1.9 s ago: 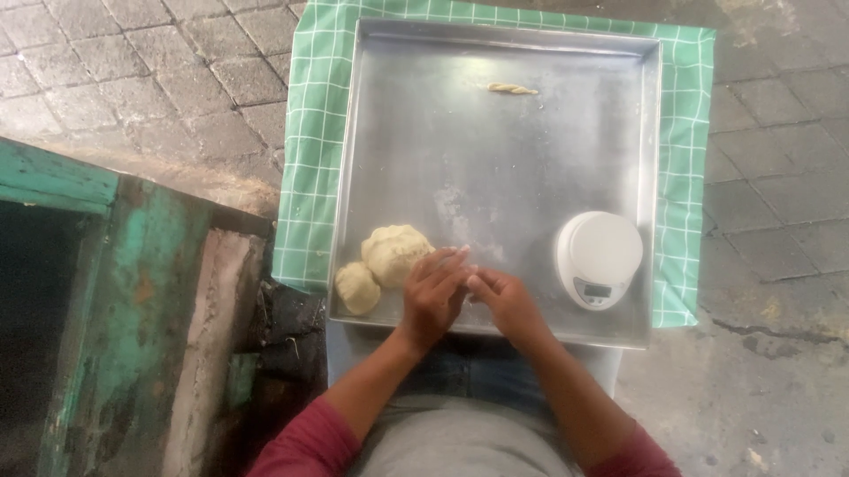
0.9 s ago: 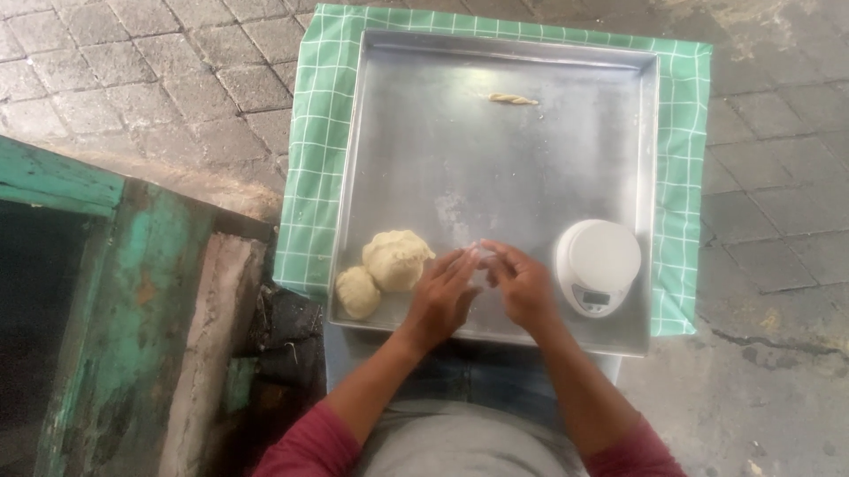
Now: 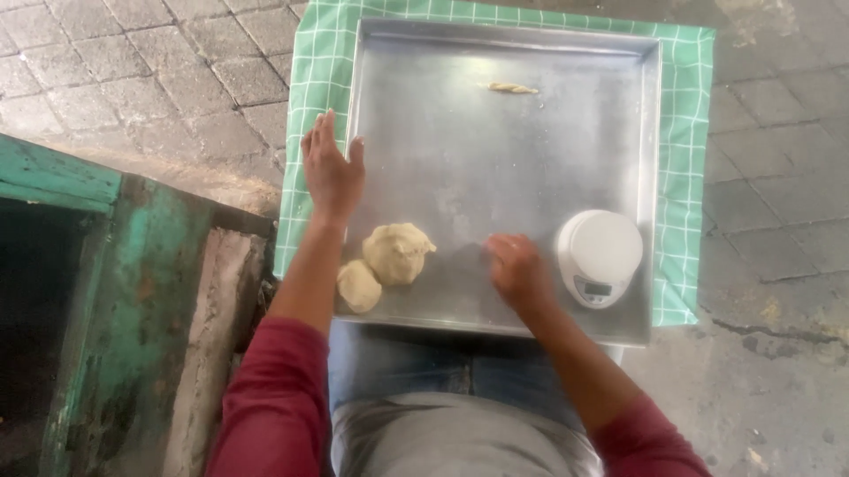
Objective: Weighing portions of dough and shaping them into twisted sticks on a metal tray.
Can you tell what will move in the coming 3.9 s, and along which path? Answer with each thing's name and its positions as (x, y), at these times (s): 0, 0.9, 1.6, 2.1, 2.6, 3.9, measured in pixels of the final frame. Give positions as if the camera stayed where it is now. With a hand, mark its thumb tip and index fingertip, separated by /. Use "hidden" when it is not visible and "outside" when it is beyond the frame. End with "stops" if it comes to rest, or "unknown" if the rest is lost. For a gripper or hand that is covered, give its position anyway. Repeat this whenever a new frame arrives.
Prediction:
right hand: (495, 252)/(486, 246) (428, 190)/(437, 154) (420, 162)/(433, 122) (423, 180)/(436, 137) (444, 232)/(450, 195) (419, 205)/(431, 161)

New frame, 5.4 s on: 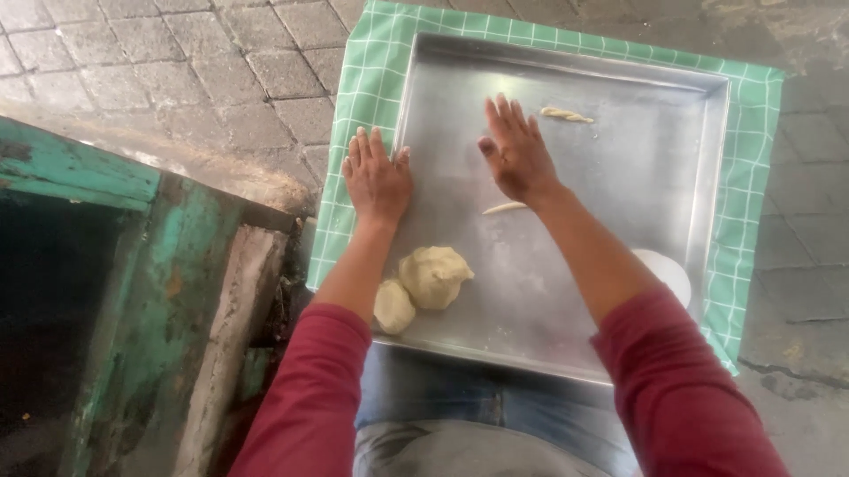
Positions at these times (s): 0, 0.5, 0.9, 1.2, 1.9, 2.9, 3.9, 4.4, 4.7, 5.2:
small dough piece (strand / twisted stick): (507, 207) hidden hidden hidden hidden hidden hidden (494, 190) hidden hidden
right hand: (476, 140)/(484, 102) (454, 189)/(467, 134) (458, 206)/(474, 149) (461, 241)/(475, 181) (463, 237)/(475, 184) (459, 242)/(466, 187) (450, 229)/(454, 173) (494, 141)/(492, 89) (436, 183)/(453, 129) (434, 185)/(440, 138)

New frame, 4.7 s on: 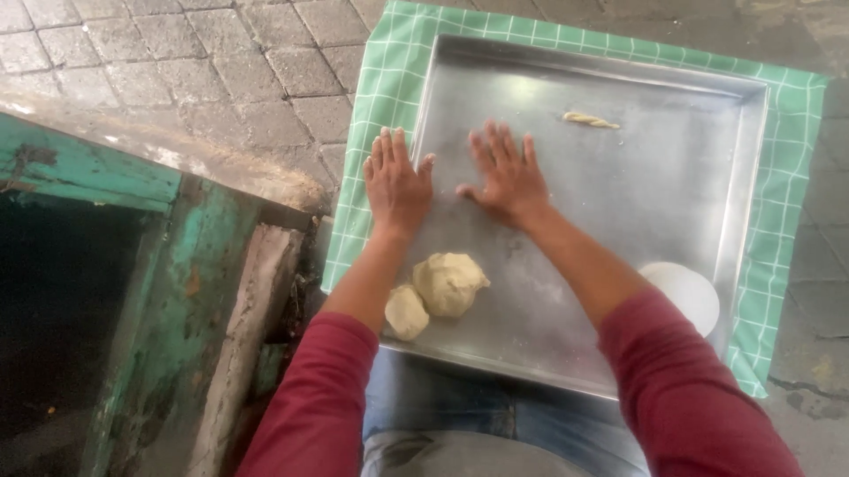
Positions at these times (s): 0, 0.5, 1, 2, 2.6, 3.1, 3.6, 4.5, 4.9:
small dough piece (strand / twisted stick): hidden hidden hidden (515, 186) (517, 186) (504, 164) (502, 165) (506, 166) (524, 160)
left hand: (430, 157)/(399, 131) (431, 156)/(400, 129) (516, 216)/(513, 176) (501, 231)/(505, 194) (498, 236)/(496, 194) (497, 204)/(493, 167) (485, 199)/(485, 162) (480, 191)/(480, 156) (515, 197)/(514, 160)
right hand: (454, 192)/(472, 136) (452, 194)/(459, 145) (511, 208)/(515, 174) (516, 227)/(525, 185) (517, 235)/(537, 187) (503, 192)/(502, 158) (503, 192)/(509, 156) (505, 201)/(527, 158) (524, 194)/(534, 159)

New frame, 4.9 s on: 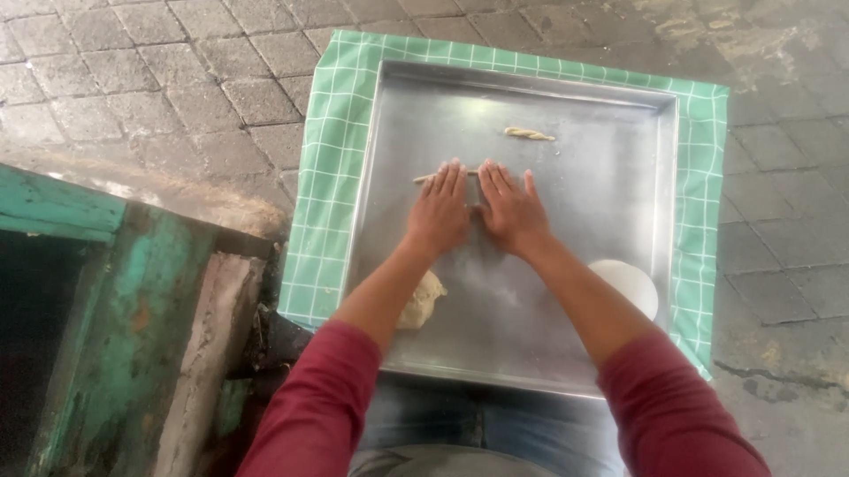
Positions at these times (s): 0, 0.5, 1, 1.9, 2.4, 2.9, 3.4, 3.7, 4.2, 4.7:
small dough piece (strand / twisted stick): (471, 172) (475, 174) (476, 175) (466, 181) (448, 187) (448, 185) (458, 185) (464, 192) (466, 193) (463, 201)
left hand: (465, 207)/(462, 172) (459, 210)/(461, 176) (463, 206)/(460, 173) (450, 217)/(438, 176) (437, 227)/(431, 190) (437, 223)/(428, 186) (434, 216)/(428, 183) (434, 228)/(430, 195) (434, 229)/(428, 193) (418, 221)/(415, 188)
right hand: (474, 204)/(481, 171) (480, 208)/(488, 172) (480, 203)/(494, 172) (478, 203)/(492, 172) (454, 220)/(455, 190) (459, 216)/(460, 184) (477, 203)/(486, 172) (490, 224)/(500, 189) (494, 226)/(506, 190) (526, 211)/(531, 184)

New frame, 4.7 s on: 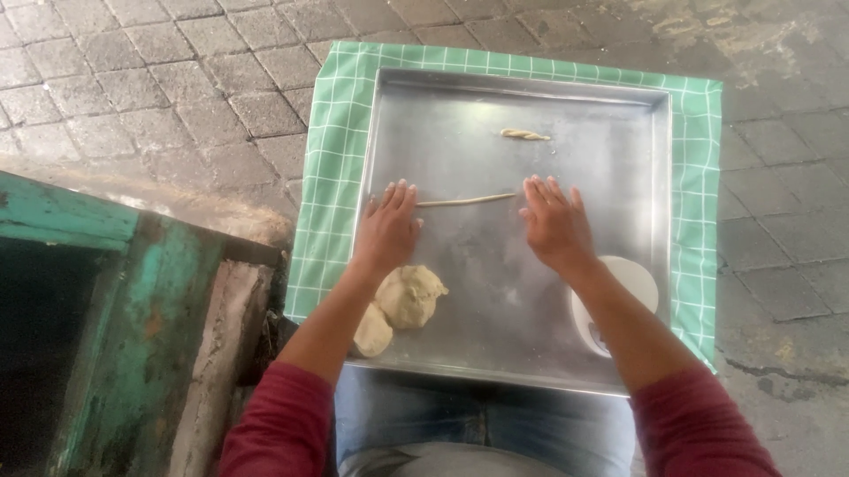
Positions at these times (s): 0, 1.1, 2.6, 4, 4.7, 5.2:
small dough piece (strand / twisted stick): (460, 201) (467, 222) (490, 264) stops
left hand: (416, 221)/(413, 189) (462, 239)/(459, 237) (470, 256)/(469, 257) (471, 249)/(473, 244) (462, 251)/(466, 249) (468, 259)/(469, 255)
right hand: (523, 209)/(527, 183) (478, 237)/(478, 235) (506, 269)/(508, 261) (505, 262)/(505, 257) (513, 262)/(513, 260) (506, 260)/(516, 264)

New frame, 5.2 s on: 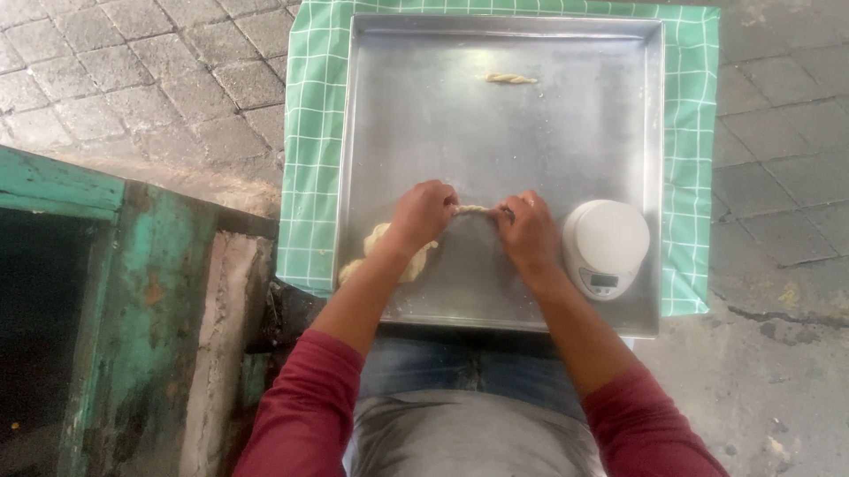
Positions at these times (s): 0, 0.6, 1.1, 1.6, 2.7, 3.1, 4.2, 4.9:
small dough piece (strand / twisted stick): (474, 209) (475, 210) (476, 210) (473, 213) (510, 88) stops
left hand: (455, 209)/(456, 206) (453, 212)/(454, 209) (454, 210)/(452, 209) (449, 212)/(450, 209) (482, 86)/(483, 87) (485, 81)/(487, 82) (465, 85)/(474, 76) (434, 228)/(427, 197)
right hand: (493, 208)/(504, 212) (492, 212)/(503, 214) (493, 216)/(499, 217) (490, 214)/(501, 216) (535, 88)/(548, 91) (533, 85)/(544, 83) (573, 83)/(559, 75) (500, 135)/(507, 145)

